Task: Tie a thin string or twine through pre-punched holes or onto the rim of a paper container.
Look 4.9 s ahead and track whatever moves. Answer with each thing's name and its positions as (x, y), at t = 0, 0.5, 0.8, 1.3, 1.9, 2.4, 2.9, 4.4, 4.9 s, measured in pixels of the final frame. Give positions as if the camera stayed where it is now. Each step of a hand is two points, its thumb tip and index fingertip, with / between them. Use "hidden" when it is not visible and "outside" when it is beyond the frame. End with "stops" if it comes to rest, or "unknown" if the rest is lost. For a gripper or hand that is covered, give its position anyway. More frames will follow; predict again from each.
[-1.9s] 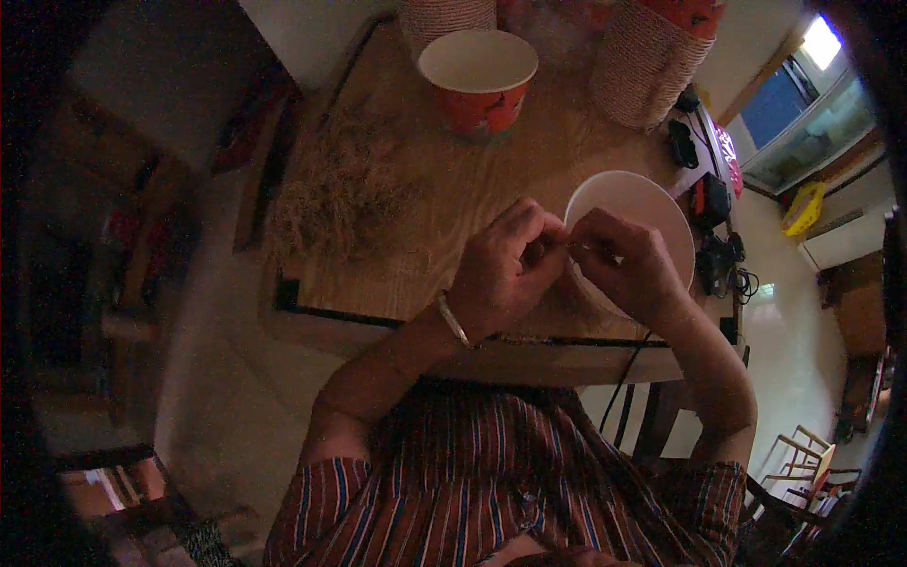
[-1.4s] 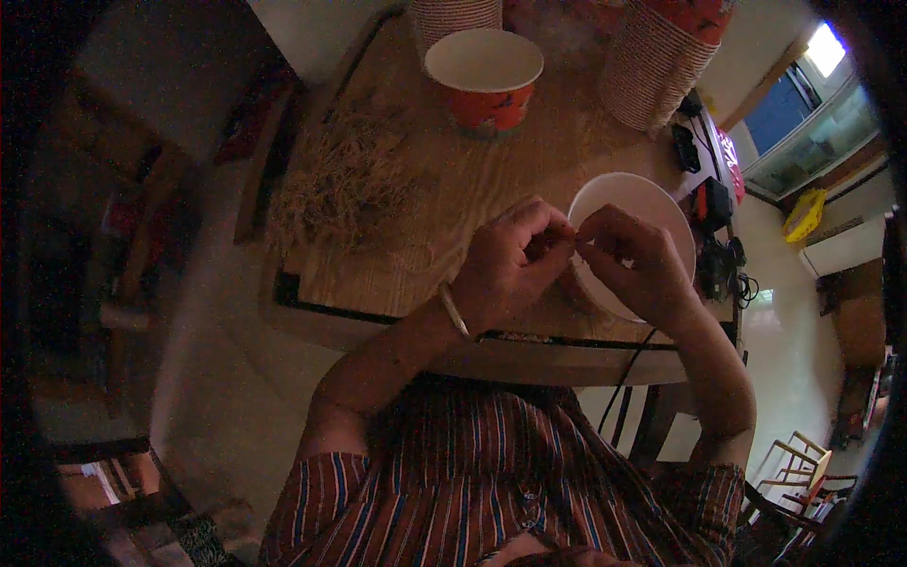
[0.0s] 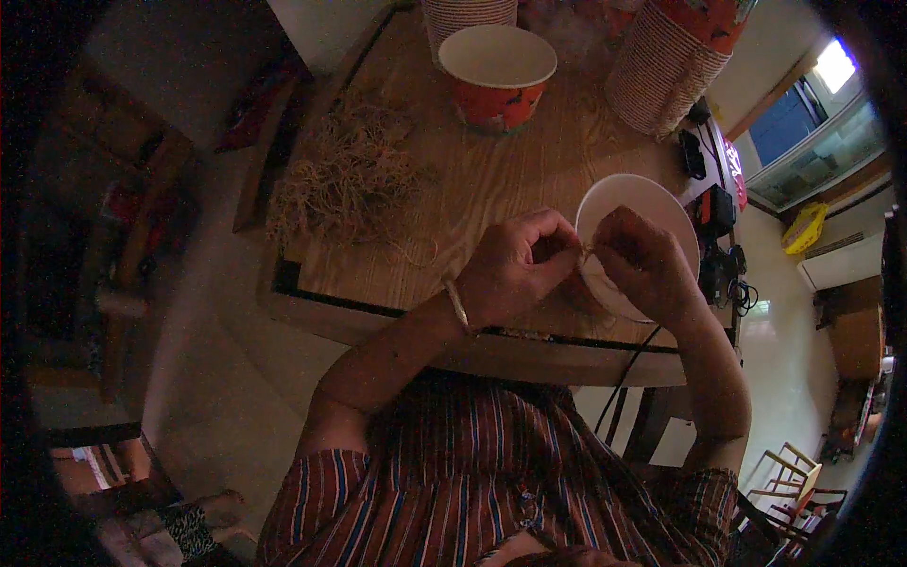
piece of thin tan twine: (587, 252) (583, 253) (586, 253) (579, 251) (583, 261) (587, 257) (589, 254) (600, 269) (598, 264)
left hand: (576, 257)/(570, 250) (574, 259)/(570, 252) (571, 255)/(568, 243) (569, 242)/(566, 233) (576, 260)/(574, 247) (564, 253)/(564, 243) (579, 263)/(584, 252) (575, 265)/(580, 266) (580, 262)/(574, 248)

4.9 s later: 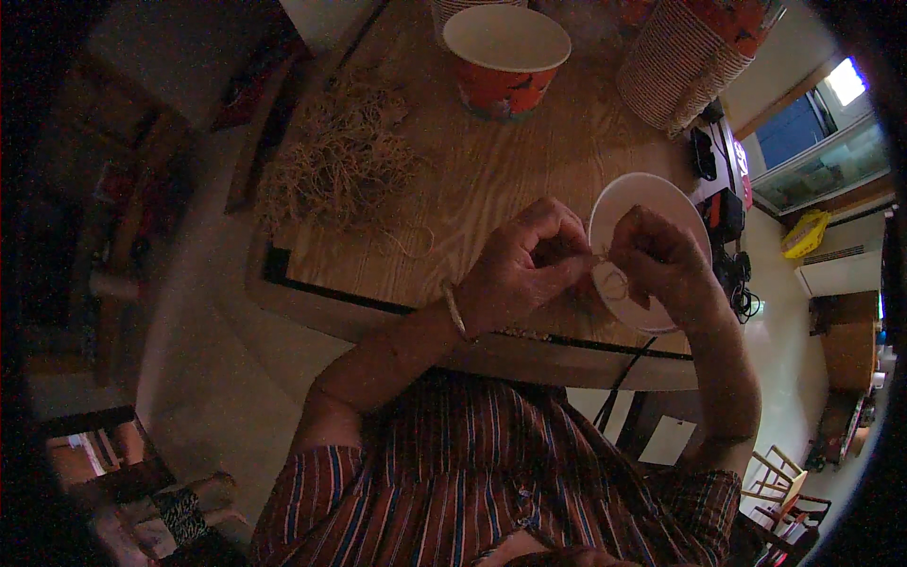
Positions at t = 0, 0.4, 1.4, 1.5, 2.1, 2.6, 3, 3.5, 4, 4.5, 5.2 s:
piece of thin tan twine: (607, 269) (607, 264) (605, 263) (602, 257) (605, 255) (604, 241) (596, 218) (565, 227) (563, 220) (572, 224) (610, 237)
left hand: (587, 265)/(582, 250) (587, 258)/(585, 237) (587, 251)/(588, 250) (589, 249)/(589, 246) (583, 243)/(584, 239) (573, 240)/(576, 234) (568, 220)/(577, 221) (549, 180)/(556, 184) (542, 173)/(549, 151) (559, 177)/(576, 159) (588, 189)/(605, 166)
right hand: (611, 256)/(620, 255) (611, 251)/(618, 250) (615, 248)/(616, 242) (606, 255)/(611, 245) (617, 249)/(624, 229) (592, 264)/(592, 251) (588, 276)/(583, 256) (587, 271)/(580, 258) (587, 272)/(579, 259) (590, 267)/(579, 256) (610, 246)/(593, 240)

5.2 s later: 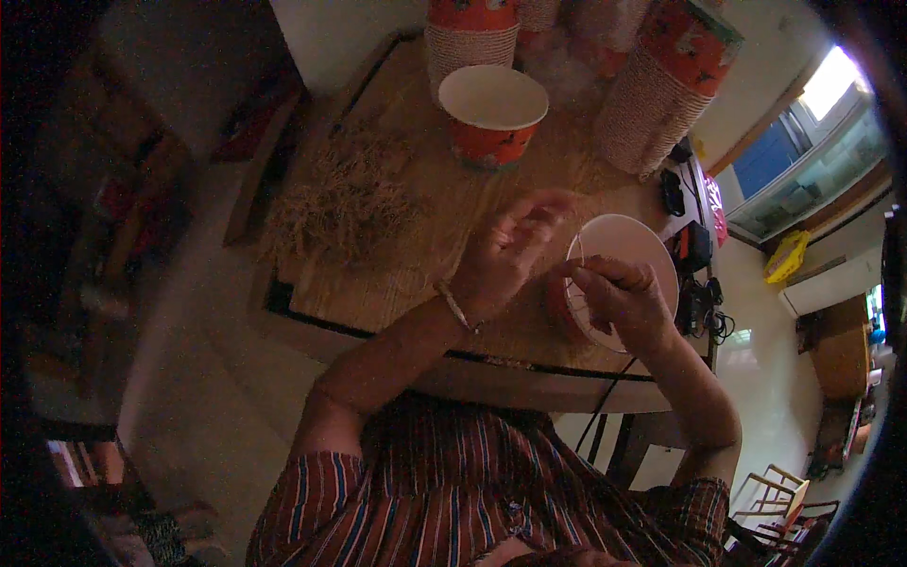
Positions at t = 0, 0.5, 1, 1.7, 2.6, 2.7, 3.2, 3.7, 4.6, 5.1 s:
piece of thin tan twine: (580, 269) (580, 279) (576, 291) (578, 295) (572, 295) (577, 295) (567, 292) (563, 291) (576, 287) (575, 281)
left hand: (558, 229)/(572, 208) (566, 279)/(574, 247) (569, 289)/(570, 276) (567, 297)/(564, 291) (559, 289)/(556, 276) (557, 283)/(553, 276) (559, 282)/(556, 278) (559, 286)/(559, 278) (566, 309)/(580, 277) (566, 307)/(557, 261)
right hand: (579, 277)/(565, 273) (584, 266)/(570, 261) (580, 270)/(564, 265) (584, 271)/(577, 283) (577, 282)/(574, 288) (581, 275)/(579, 273) (570, 292)/(570, 290) (577, 294)/(575, 298) (591, 278)/(582, 283) (587, 285)/(582, 289)

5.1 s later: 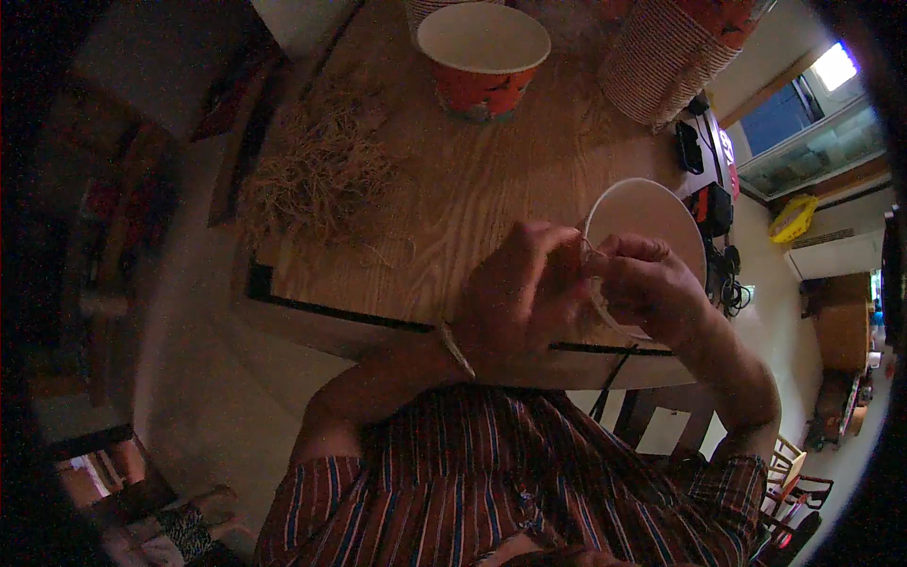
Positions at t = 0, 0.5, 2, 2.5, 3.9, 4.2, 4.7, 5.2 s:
orange paper bowl with white inside: (643, 257) (649, 267) stops
piece of thin tan twine: (590, 255) (596, 257) (598, 279) (595, 281) (594, 277) (596, 279) (599, 290) (609, 286)
left hand: (579, 287)/(570, 233) (583, 292)/(597, 256) (572, 298)/(574, 281) (568, 303)/(569, 288) (575, 282)/(572, 281) (586, 294)/(580, 291) stops
right hand: (603, 259)/(597, 264) (606, 267)/(597, 275) (609, 269)/(602, 285) (601, 277)/(603, 281) (606, 274)/(596, 281) (611, 271)/(601, 278) (601, 280)/(607, 288) (620, 268)/(615, 266)

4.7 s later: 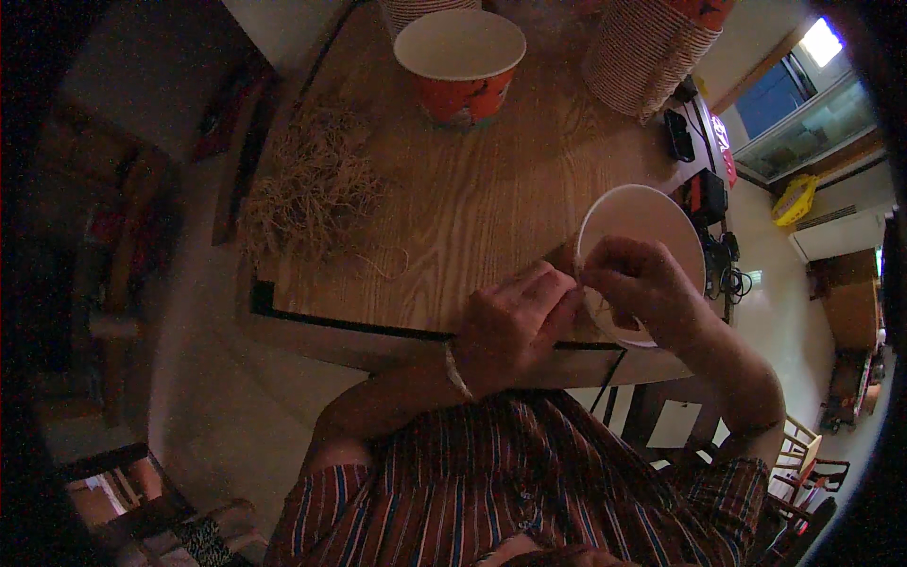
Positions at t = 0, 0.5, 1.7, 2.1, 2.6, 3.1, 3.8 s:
left hand: (571, 304)/(565, 293) (572, 300)/(567, 288) (570, 291)/(572, 279) (569, 295)/(574, 281) (573, 295)/(576, 281) (566, 300)/(568, 287) (570, 278)/(580, 265)
right hand: (588, 278)/(595, 286) (607, 264)/(603, 263) (592, 262)/(594, 268) (600, 258)/(599, 265) (591, 279)/(597, 276) (596, 273)/(601, 278) (600, 279)/(604, 274)

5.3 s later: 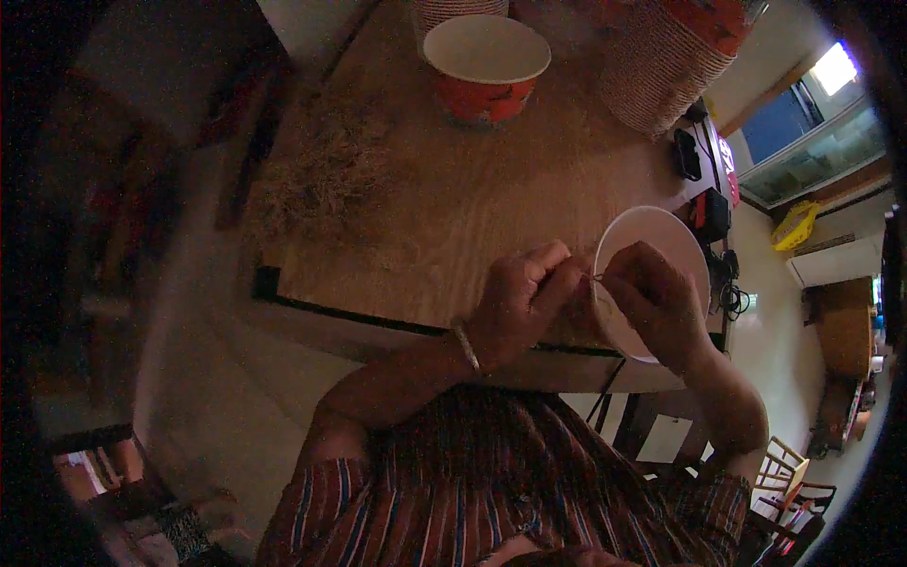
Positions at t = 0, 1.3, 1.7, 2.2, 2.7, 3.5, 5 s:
left hand: (573, 267)/(563, 282) (569, 251)/(571, 273) (570, 264)/(575, 271) (577, 272)/(574, 245) (581, 283)/(596, 235) (584, 287)/(586, 190) (591, 290)/(594, 274)

